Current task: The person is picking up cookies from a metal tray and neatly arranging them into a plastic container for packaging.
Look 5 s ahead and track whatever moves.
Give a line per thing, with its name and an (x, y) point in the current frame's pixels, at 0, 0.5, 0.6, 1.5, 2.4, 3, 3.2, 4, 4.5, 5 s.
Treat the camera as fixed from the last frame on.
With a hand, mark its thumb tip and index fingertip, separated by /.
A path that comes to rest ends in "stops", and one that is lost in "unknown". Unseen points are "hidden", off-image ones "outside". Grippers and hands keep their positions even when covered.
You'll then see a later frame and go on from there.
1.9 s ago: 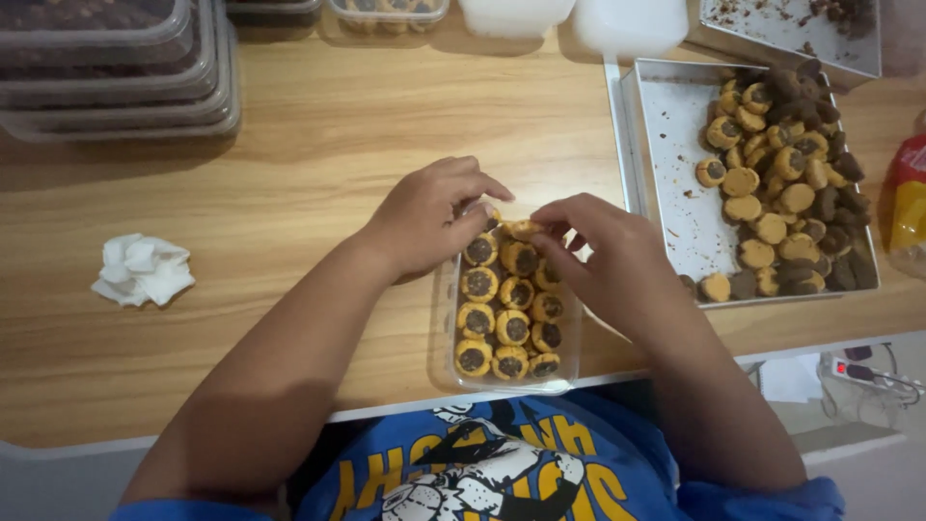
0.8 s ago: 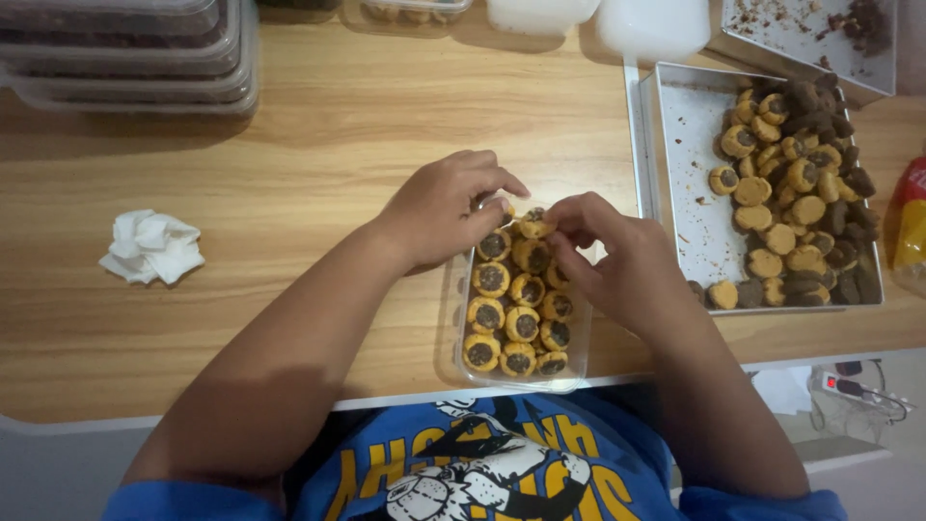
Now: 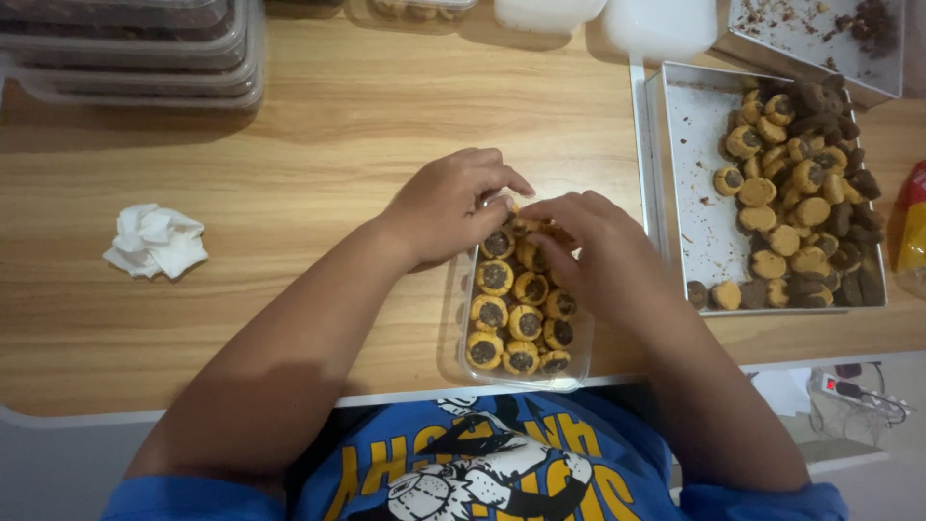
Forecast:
clear plastic lid: (661, 22) (661, 22) (661, 22) (661, 22) (661, 22) outside outside (632, 153) (539, 277) (535, 285)
left hand: (507, 206)/(524, 196) (509, 207)/(524, 196) (508, 200)/(522, 194) (489, 142)/(482, 174) (483, 143)/(472, 159) (487, 146)/(474, 164) (494, 149)/(478, 168) (500, 146)/(506, 165) (514, 171)/(517, 180) (503, 190)/(514, 192)
right hand: (536, 235)/(527, 209) (530, 229)/(524, 218) (543, 230)/(537, 202) (740, 251)/(748, 251) (669, 65)/(664, 41) (652, 35)/(659, 23) (663, 29)/(670, 20) (615, 311)/(618, 282) (523, 402)/(509, 365) (519, 410)/(499, 374)

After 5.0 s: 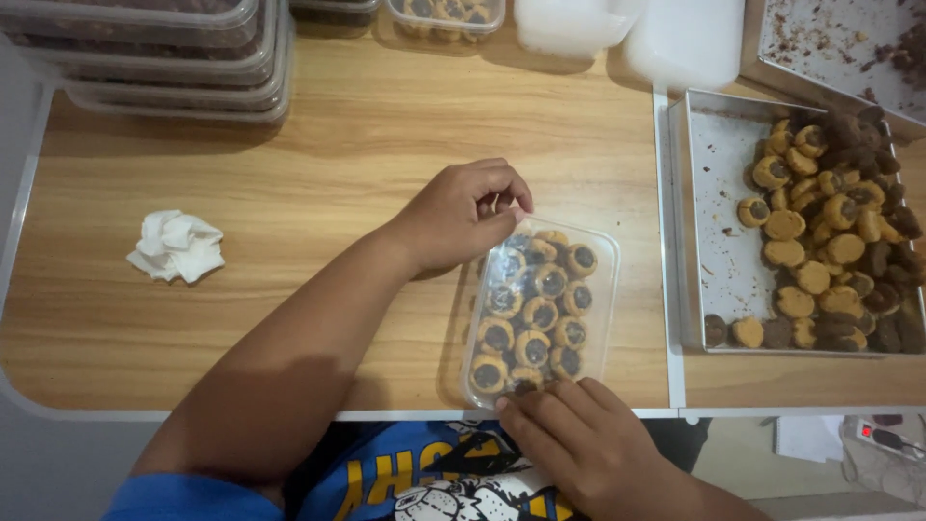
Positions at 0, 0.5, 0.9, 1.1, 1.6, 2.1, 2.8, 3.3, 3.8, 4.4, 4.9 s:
clear plastic lid: (540, 316) (560, 318) (586, 319) (585, 315) (587, 313) (601, 309) (561, 308) (574, 304) (581, 297) (581, 296) (576, 308)
left hand: (516, 214)/(527, 216) (526, 228)/(562, 212) (581, 403)/(618, 259) (570, 415)/(623, 266) (574, 435)/(621, 266) (594, 422)/(621, 258) (498, 413)/(499, 241) (582, 442)/(570, 262) (599, 428)/(599, 264) (601, 408)/(612, 244) (595, 395)/(615, 255)
right hand: (518, 442)/(500, 403) (554, 449)/(563, 391) (619, 443)/(610, 361) (636, 441)/(612, 359) (673, 444)/(624, 363) (658, 495)/(601, 400) (661, 499)/(600, 397) (675, 496)/(610, 398) (684, 509)/(614, 399) (679, 494)/(608, 395) (657, 468)/(600, 385)

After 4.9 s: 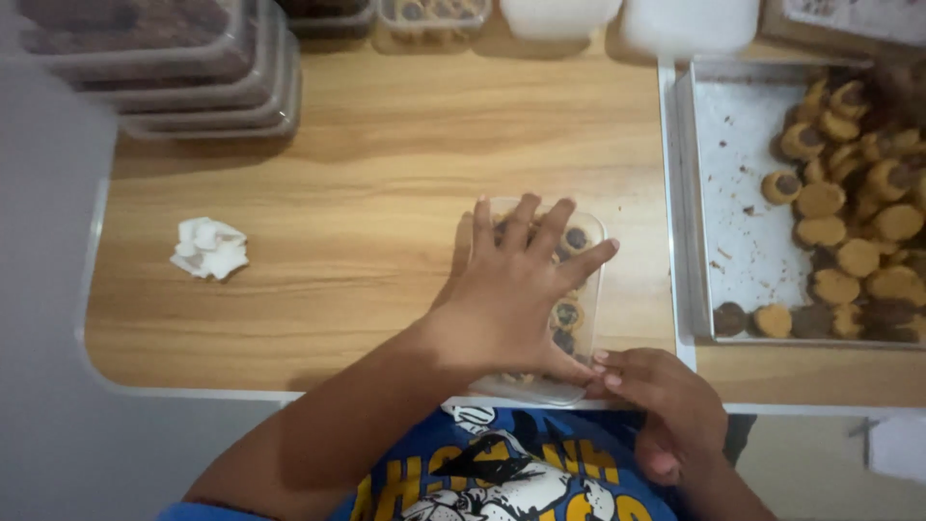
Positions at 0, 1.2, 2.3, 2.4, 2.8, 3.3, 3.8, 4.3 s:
clear plastic container full of cookies: (535, 300) (526, 303) (483, 265) (477, 228) outside outside outside outside
clear plastic lid: (535, 298) (526, 301) (484, 264) (477, 226) outside outside outside outside
left hand: (597, 389)/(615, 243) (604, 337)/(611, 235) (443, 347)/(438, 350) (441, 313)/(426, 326) (386, 17)/(397, 30) (398, 25)/(400, 20) (392, 26)/outside (404, 15)/(411, 2)
right hand: (660, 466)/(607, 379) (645, 470)/(599, 381) (648, 469)/(600, 384) (637, 464)/(592, 382) (603, 427)/(579, 363) (584, 365)/(573, 354) (577, 373)/(571, 389) (582, 378)/(570, 381)

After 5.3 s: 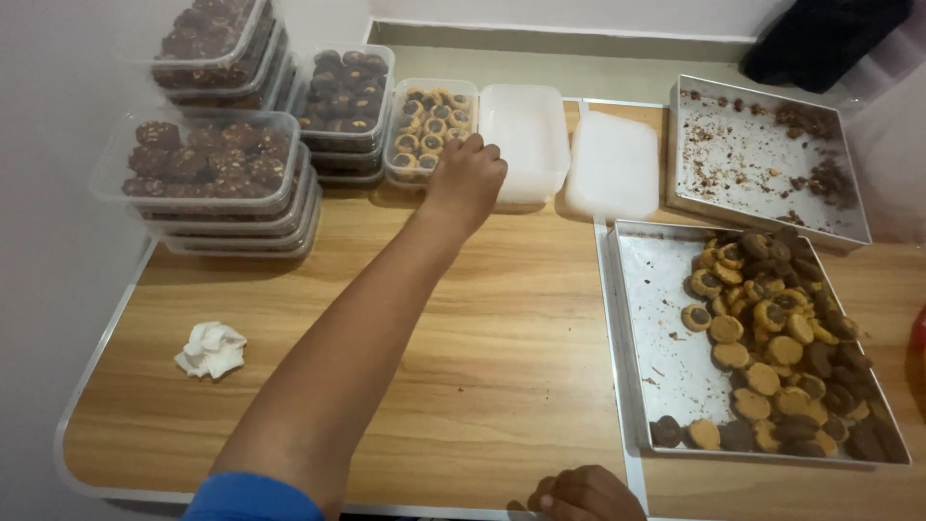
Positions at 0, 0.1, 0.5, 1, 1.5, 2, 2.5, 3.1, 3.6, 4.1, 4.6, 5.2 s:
clear plastic container: (522, 139) (522, 139) (521, 133) (558, 286) (535, 385) (521, 390) stops
chocolate-centered golden cookie: hidden hidden hidden hidden hidden hidden hidden (691, 334) (671, 337) (535, 414) (484, 441) (484, 441)
left hand: (472, 180)/(488, 183) (472, 175)/(486, 178) (475, 132)/(491, 124) (522, 332)/(535, 316) (492, 430)/(493, 384) (490, 314)/(504, 297) (482, 319)/(503, 306) (488, 314)/(509, 308) stops
right hand: (531, 505)/(533, 499) (530, 504)/(535, 501) (537, 503)/(540, 500) outside/(549, 497) (619, 455)/(651, 428) (827, 392)/(842, 385) (843, 323)/(842, 300) (738, 317)/(747, 308) (658, 354)/(662, 341) (539, 435)/(514, 398) (503, 433)/(493, 408) (693, 332)/(697, 306)

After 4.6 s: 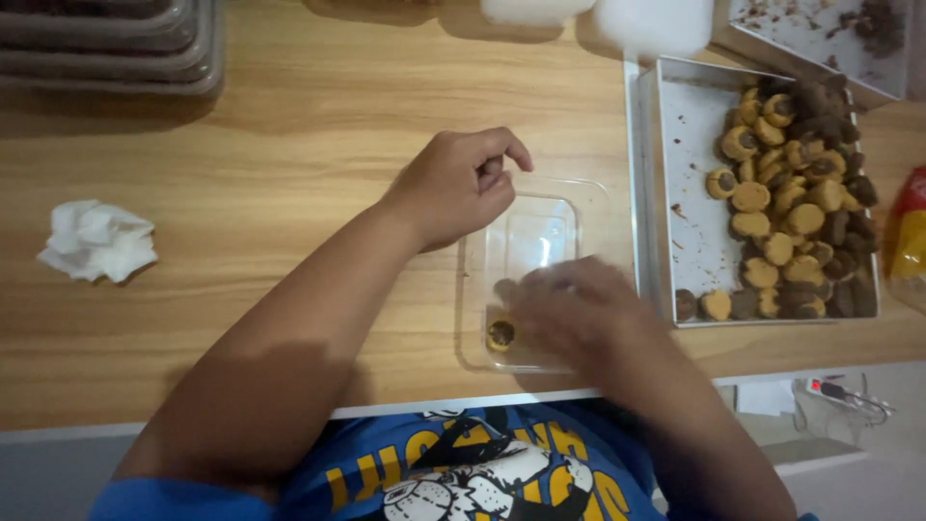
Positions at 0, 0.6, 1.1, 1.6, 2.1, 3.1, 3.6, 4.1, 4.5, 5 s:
chocolate-centered golden cookie: (721, 184) (715, 185) (637, 223) (503, 298) stops
chocolate-centered golden cookie: (715, 304) (715, 304) (715, 304) (715, 304) (716, 305) (510, 262) (503, 268) stops
chocolate-centered golden cookie: (750, 198) (750, 198) (750, 198) (750, 198) (750, 198) (750, 198) (750, 198) (741, 193) (662, 185) (507, 234)
right hand: (520, 325)/(509, 299) (713, 200)/(720, 170) (638, 249)/(637, 226) (507, 322)/(498, 304) (726, 295)/(739, 277) (519, 271)/(507, 258) (665, 231)/(669, 204) (736, 211)/(757, 199) (664, 208)/(676, 188) (519, 248)/(514, 218)

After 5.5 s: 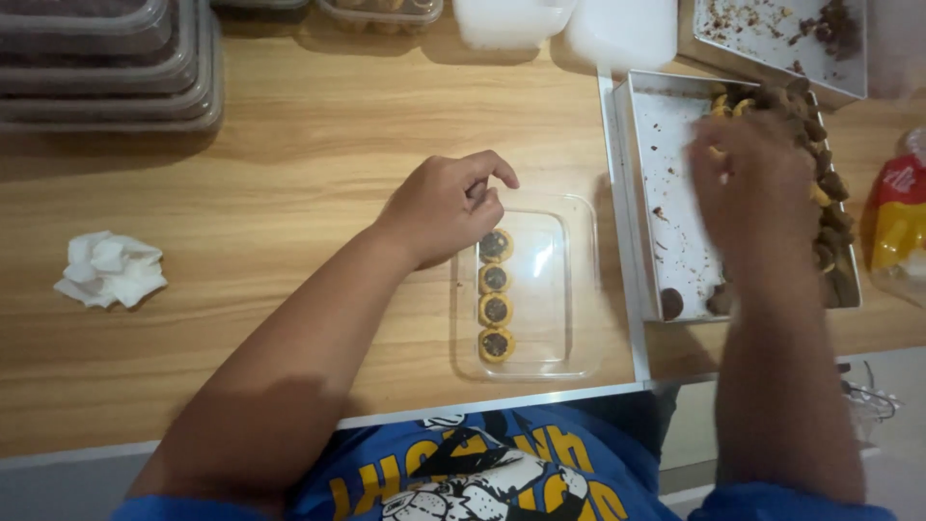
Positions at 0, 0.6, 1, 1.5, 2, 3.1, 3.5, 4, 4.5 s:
chocolate-centered golden cookie: (711, 145) (711, 144) (626, 206) (530, 339) (528, 347) stops
chocolate-centered golden cookie: (726, 223) (726, 223) (726, 223) (726, 223) (732, 219) (524, 307) stops
right hand: (701, 140)/(691, 137) (717, 158)/(713, 127) (632, 238)/(622, 199) (540, 352)/(509, 324) (718, 220)/(729, 183) (527, 328)/(511, 304) (530, 308)/(529, 300) (745, 154)/(740, 131) (731, 145)/(745, 139)

